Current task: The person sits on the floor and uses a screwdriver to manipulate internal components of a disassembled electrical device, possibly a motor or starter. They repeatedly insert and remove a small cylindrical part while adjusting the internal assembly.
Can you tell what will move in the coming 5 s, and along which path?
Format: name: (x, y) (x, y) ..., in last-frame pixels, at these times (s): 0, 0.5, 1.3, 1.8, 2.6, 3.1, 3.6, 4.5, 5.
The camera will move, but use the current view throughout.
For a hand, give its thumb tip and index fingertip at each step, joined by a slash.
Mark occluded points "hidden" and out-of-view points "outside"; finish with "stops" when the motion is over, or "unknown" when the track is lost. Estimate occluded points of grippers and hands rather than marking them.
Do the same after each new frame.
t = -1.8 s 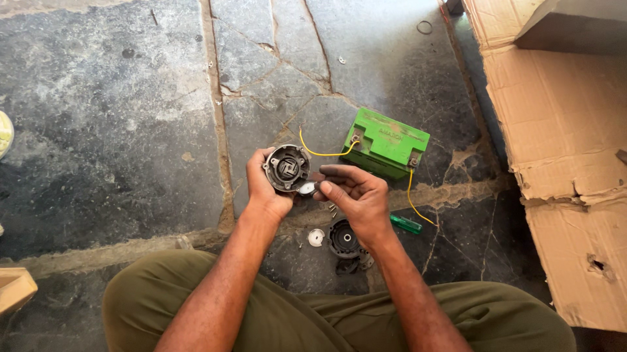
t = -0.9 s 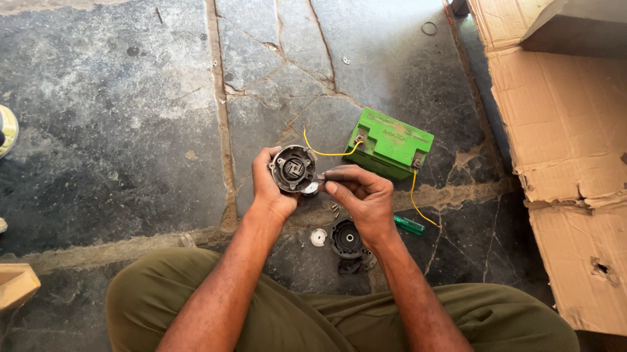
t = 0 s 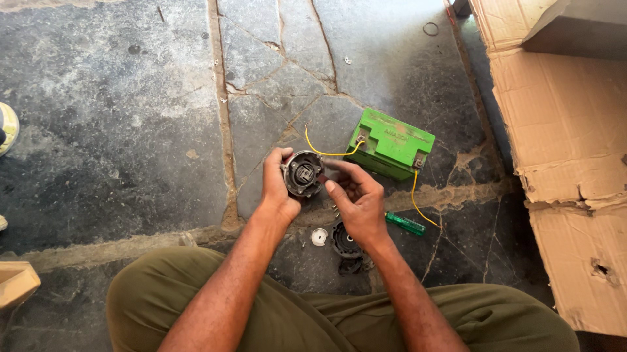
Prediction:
red cylindrical motor with open metal housing: (303, 173) (305, 174) (305, 174) (310, 170) (288, 161) (293, 163) (290, 161) (293, 161) (296, 163)
left hand: (288, 149)/(301, 153) (289, 150)/(304, 154) (295, 154)/(286, 159) (292, 149)/(307, 151) (266, 143)/(281, 143) (273, 145)/(287, 145) (269, 145)/(287, 143) (272, 142)/(291, 144) (278, 145)/(293, 146)
right hand: (328, 183)/(329, 167) (328, 181)/(331, 170) (318, 191)/(320, 181) (336, 175)/(338, 165) (309, 220)/(304, 198) (308, 225)/(310, 216) (320, 188)/(317, 183) (320, 187)/(321, 177) (318, 186)/(320, 174)

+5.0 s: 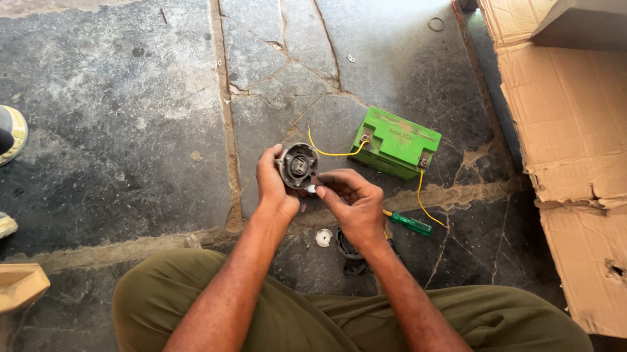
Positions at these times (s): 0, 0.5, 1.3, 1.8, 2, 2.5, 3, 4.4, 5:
small flat brown vane: (303, 207) (303, 207) (303, 207) (303, 207) (303, 207) (303, 207) hidden (323, 173) (319, 178)
left hand: (279, 147)/(294, 148) (293, 152)/(282, 158) (295, 150)/(278, 152) (298, 150)/(281, 151) (298, 152)/(288, 158) (270, 145)/(283, 145) (268, 147)/(280, 147) (272, 148)/(290, 148) (273, 148)/(290, 147)
right hand: (319, 190)/(321, 177) (322, 187)/(326, 171) (323, 186)/(328, 177) (320, 186)/(327, 174) (320, 187)/(327, 172) (322, 185)/(329, 182) (316, 221)/(310, 212) (329, 180)/(329, 168) (326, 186)/(327, 173)

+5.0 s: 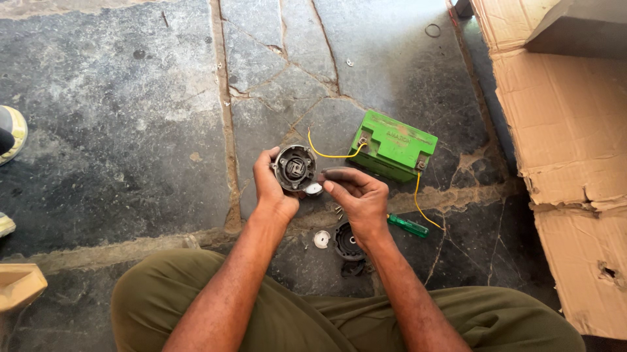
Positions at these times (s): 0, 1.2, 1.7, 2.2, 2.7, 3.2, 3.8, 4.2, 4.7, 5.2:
red cylindrical motor with open metal housing: (294, 167) (306, 175) (308, 176) (309, 177) stops
left hand: (274, 149)/(291, 148) (287, 152)/(298, 157) (294, 155)/(297, 161) (295, 152)/(296, 158) (295, 153)/(291, 159) (296, 153)/(289, 158) (296, 154)/(299, 160) (298, 155)/(290, 161) (304, 151)/(307, 159) (296, 152)/(312, 158)
right hand: (327, 186)/(329, 173) (335, 179)/(334, 170) (328, 183)/(330, 167) (328, 179)/(328, 168) (329, 178)/(331, 170) (338, 174)/(334, 163) (331, 177)/(336, 170) (328, 180)/(333, 175) (324, 182)/(330, 174) (322, 186)/(322, 173)

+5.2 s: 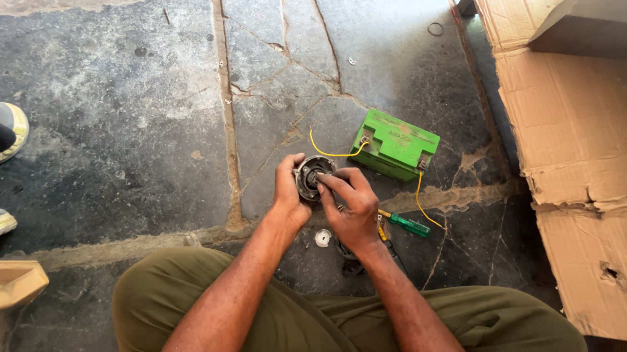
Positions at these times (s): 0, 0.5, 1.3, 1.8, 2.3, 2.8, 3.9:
red cylindrical motor with open metal housing: (313, 177) (257, 150) (290, 163) (298, 164) (290, 159) (291, 160) (306, 170)
small flat brown vane: hidden (299, 194) hidden hidden hidden (322, 177) (335, 172)
left hand: (295, 152)/(311, 157) (243, 146)/(262, 133) (269, 143)/(283, 141) (274, 146)/(297, 140) (264, 138)/(295, 134) (263, 138)/(276, 135) (280, 144)/(310, 149)
right hand: (322, 186)/(322, 173) (316, 195)/(317, 186) (314, 225)/(306, 214) (318, 219)/(311, 206) (325, 180)/(325, 167) (322, 183)/(326, 165) (342, 168)/(338, 165)

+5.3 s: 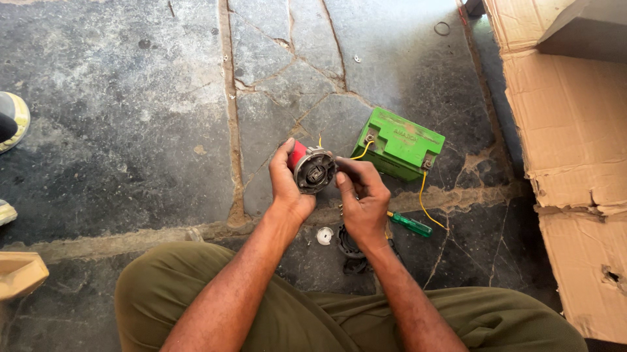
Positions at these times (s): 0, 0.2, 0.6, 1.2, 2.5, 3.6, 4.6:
red cylindrical motor with open metal housing: (312, 168) (312, 168) (313, 169) (312, 166) (316, 168) (311, 167) (292, 185)
screwdriver with green handle and yellow shaft: (399, 219) (399, 219) (399, 219) (399, 219) (399, 219) (399, 219) (400, 234)
left hand: (288, 140)/(314, 147) (288, 140)/(315, 147) (288, 140)/(315, 146) (296, 141)/(319, 148) (306, 147)/(324, 153) (290, 145)/(312, 148) (266, 162)/(283, 162)
right hand: (339, 174)/(341, 160) (341, 173)/(347, 165) (345, 174)/(349, 156) (330, 178)/(335, 168) (330, 178)/(336, 172) (331, 193)/(318, 164) (410, 236)/(420, 227)

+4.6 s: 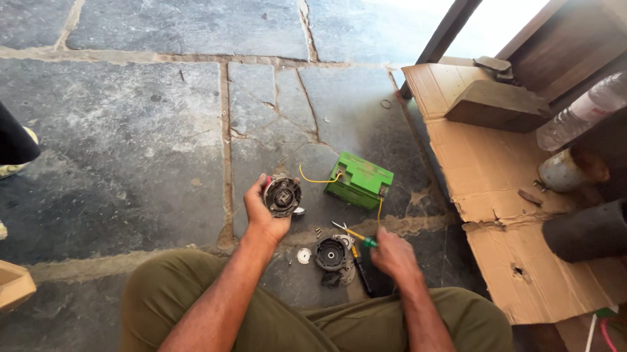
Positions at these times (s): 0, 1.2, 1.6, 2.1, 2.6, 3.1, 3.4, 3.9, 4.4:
red cylindrical motor with open metal housing: (281, 196) (293, 194) stops
screwdriver with green handle and yellow shaft: (366, 241) (353, 196) (351, 200) (358, 201) (361, 200) (354, 200) (356, 200) (354, 202) (355, 205)
left hand: (261, 175)/(275, 176) (280, 171)/(288, 177) (286, 173)/(289, 179) stops
right hand: (375, 246)/(382, 239) (360, 225)/(354, 207) (354, 225)/(354, 205) (358, 221)/(361, 207) (360, 221)/(366, 207) (354, 225)/(356, 208) (356, 224)/(361, 206) (354, 225)/(357, 208) (357, 216)/(361, 211)

